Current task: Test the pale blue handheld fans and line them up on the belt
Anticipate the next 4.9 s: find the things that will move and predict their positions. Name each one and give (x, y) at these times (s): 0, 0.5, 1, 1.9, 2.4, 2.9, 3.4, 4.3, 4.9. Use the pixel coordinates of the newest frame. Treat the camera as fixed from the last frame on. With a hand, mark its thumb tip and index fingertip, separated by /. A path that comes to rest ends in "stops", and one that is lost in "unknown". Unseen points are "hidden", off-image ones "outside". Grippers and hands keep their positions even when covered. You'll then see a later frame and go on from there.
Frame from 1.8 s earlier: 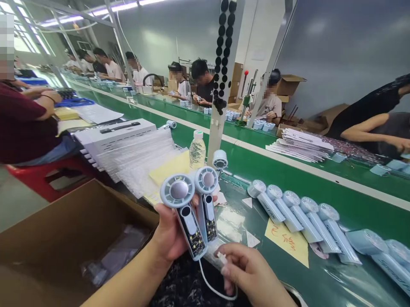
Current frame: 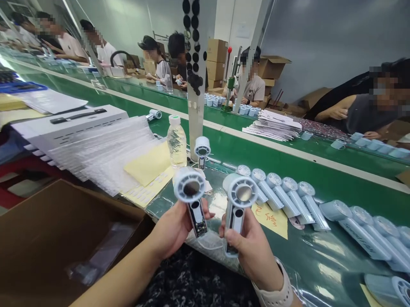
pale blue handheld fan: (193, 201) (194, 208) (194, 211) (197, 212) (197, 216) (202, 216) (199, 221) (202, 223) (211, 225)
pale blue handheld fan: (238, 211) (231, 218) (229, 219) (233, 219) (230, 222) (237, 220) (228, 227) (233, 227) (244, 230)
left hand: (193, 202)/(205, 206) (204, 227)/(207, 205) (203, 228)/(207, 204) (205, 220)/(206, 222) (205, 221)/(207, 222) (209, 231)/(208, 222) (196, 207)/(200, 208) (200, 207)/(214, 230) (211, 225)/(221, 211)
right hand: (226, 232)/(225, 212) (227, 233)/(221, 217) (226, 233)/(218, 219) (231, 225)/(222, 222) (228, 227)/(220, 220) (246, 213)/(222, 230) (238, 215)/(219, 216) (239, 220)/(233, 208) (253, 214)/(231, 224)

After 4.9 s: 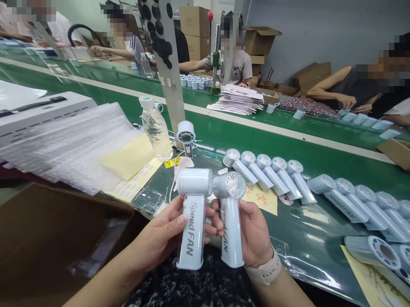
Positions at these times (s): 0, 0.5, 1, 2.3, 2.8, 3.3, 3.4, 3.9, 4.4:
pale blue handheld fan: (193, 215) (188, 215) (189, 210) hidden (133, 204) (129, 200) (148, 209) (183, 216) (199, 210)
pale blue handheld fan: (230, 215) (224, 213) (225, 213) hidden (265, 211) (258, 197) (232, 196) (211, 212) (215, 195)
left hand: (192, 214)/(204, 199) (181, 225)/(194, 196) (189, 220)/(196, 198) unknown
right hand: (239, 198)/(217, 210) (225, 195)/(216, 194) (224, 210)/(220, 195) unknown

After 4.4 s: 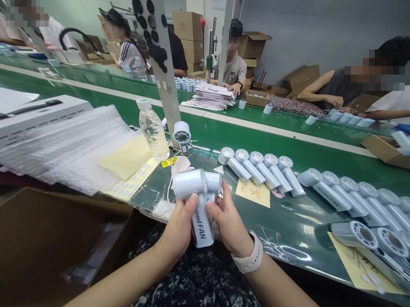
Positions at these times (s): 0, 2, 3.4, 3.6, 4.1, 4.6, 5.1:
pale blue handheld fan: (211, 192) (189, 113) hidden (202, 124) hidden hidden hidden
pale blue handheld fan: hidden (372, 237) hidden (153, 191) (178, 180) (154, 186) (153, 183)
white charging cable: (195, 226) (195, 226) (195, 226) (195, 226) (205, 222) (178, 260) (156, 254)
right hand: (205, 202)/(217, 178) (336, 248)/(351, 219) unknown

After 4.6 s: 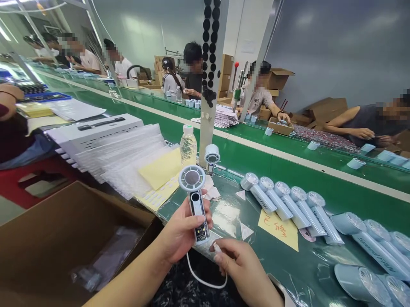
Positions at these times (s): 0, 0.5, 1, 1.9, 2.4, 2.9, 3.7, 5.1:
pale blue handheld fan: (195, 201) (194, 199) (186, 206) (198, 224) (196, 233) (187, 229) (205, 236) (212, 232)
white charging cable: (208, 285) (196, 273) (215, 246) (215, 246) (215, 246) (215, 246) hidden hidden
white wiping cloth: (211, 188) (211, 188) (204, 187) (210, 208) (221, 222) (216, 177) (218, 191) (218, 191)
left hand: (209, 217)/(206, 194) (208, 212)/(202, 193) (196, 219)/(195, 203) (213, 245)/(208, 232) (213, 256)/(212, 237) (196, 237)/(192, 238) (214, 263)/(216, 226) (214, 229)/(220, 239)
right hand: (210, 256)/(210, 259) (204, 238)/(202, 258) (212, 187)/(209, 182) (206, 195)/(201, 193) (211, 218)/(204, 190) (218, 170)/(221, 164) (206, 242)/(209, 193) (214, 230)/(218, 195)

